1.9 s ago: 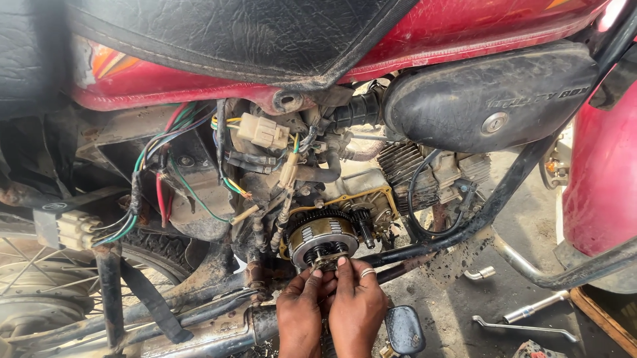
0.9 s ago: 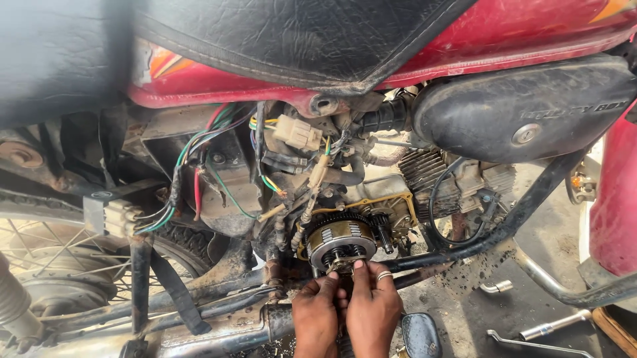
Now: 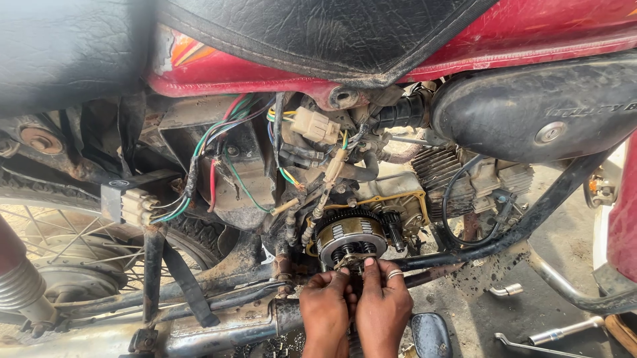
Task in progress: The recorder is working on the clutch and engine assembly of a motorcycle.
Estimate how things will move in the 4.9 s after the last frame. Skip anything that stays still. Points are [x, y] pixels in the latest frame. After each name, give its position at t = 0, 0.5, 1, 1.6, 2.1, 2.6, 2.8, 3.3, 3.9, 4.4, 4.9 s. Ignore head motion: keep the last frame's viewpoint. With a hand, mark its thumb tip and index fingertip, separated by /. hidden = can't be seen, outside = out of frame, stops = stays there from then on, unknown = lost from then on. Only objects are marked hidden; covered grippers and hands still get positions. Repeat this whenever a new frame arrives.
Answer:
left hand: [345, 269]/[346, 277] [341, 271]/[352, 277] [341, 271]/[350, 278] [342, 270]/[349, 279] [343, 269]/[349, 278] [343, 269]/[350, 278] [343, 270]/[348, 281] [326, 268]/[333, 278] stops
right hand: [370, 262]/[369, 268] [373, 260]/[370, 268] [373, 258]/[366, 268] [373, 258]/[369, 268] [375, 260]/[373, 266] [375, 260]/[370, 268] [373, 260]/[371, 269] [350, 261]/[359, 264] stops

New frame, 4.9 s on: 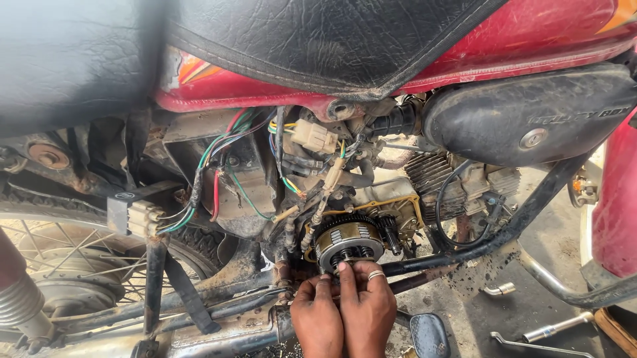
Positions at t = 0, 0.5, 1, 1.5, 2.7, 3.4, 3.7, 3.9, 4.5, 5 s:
left hand: [323, 278]/[330, 281] [326, 277]/[334, 284] [331, 279]/[341, 282] [332, 277]/[343, 282] [335, 273]/[342, 280] [338, 275]/[342, 278] [337, 275]/[344, 281] stops
right hand: [343, 265]/[352, 271] [345, 268]/[355, 268] [343, 274]/[353, 269] [342, 270]/[348, 272] [363, 282]/[371, 279] [360, 279]/[364, 282] [358, 277]/[356, 283] [359, 276]/[354, 286] [359, 278]/[348, 288] [357, 281]/[355, 284]

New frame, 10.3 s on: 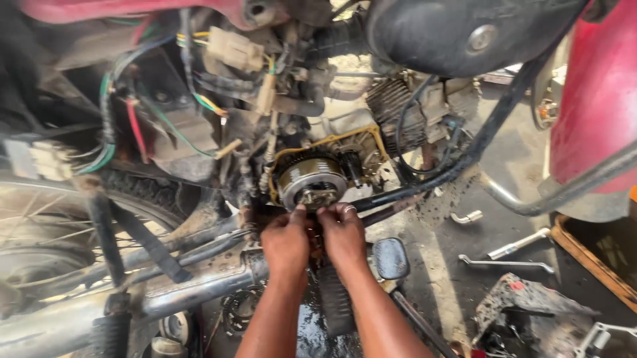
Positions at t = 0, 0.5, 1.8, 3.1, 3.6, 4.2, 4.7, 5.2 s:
right hand: [323, 206]/[322, 212] [320, 208]/[318, 216] [298, 202]/[307, 206] [300, 197]/[312, 203] [302, 194]/[306, 205] [299, 194]/[305, 203] [300, 195]/[310, 203] [295, 196]/[303, 203]

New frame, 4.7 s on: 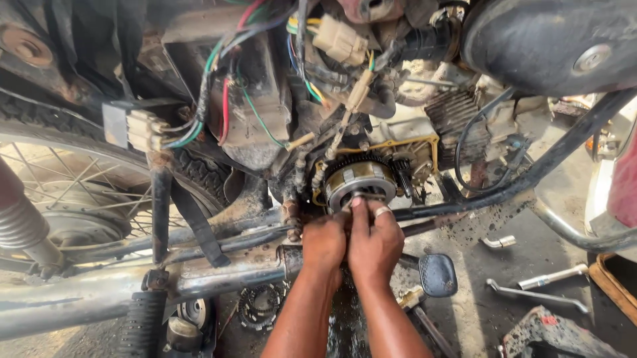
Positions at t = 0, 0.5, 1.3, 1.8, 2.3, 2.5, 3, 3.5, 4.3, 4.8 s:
left hand: [344, 210]/[350, 218] [343, 209]/[350, 217] [344, 208]/[349, 213] [344, 211]/[349, 216] [343, 200]/[342, 196] [349, 198]/[345, 194] [348, 198]/[345, 194] [338, 192]/[346, 203] [338, 188]/[347, 203] [339, 187]/[346, 202]

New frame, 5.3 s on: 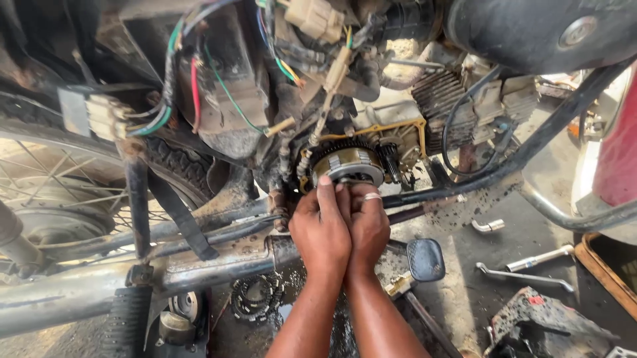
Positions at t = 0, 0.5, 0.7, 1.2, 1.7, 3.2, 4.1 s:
left hand: [323, 179]/[331, 193] [315, 182]/[325, 194] [309, 185]/[323, 199] [307, 191]/[320, 205] [311, 195]/[325, 209] [336, 200]/[337, 209] [313, 225]/[313, 231]
right hand: [342, 188]/[350, 194] [342, 186]/[351, 191] [347, 184]/[351, 192] [345, 183]/[351, 191] [347, 184]/[351, 188] [365, 185]/[361, 200] [366, 185]/[365, 199]

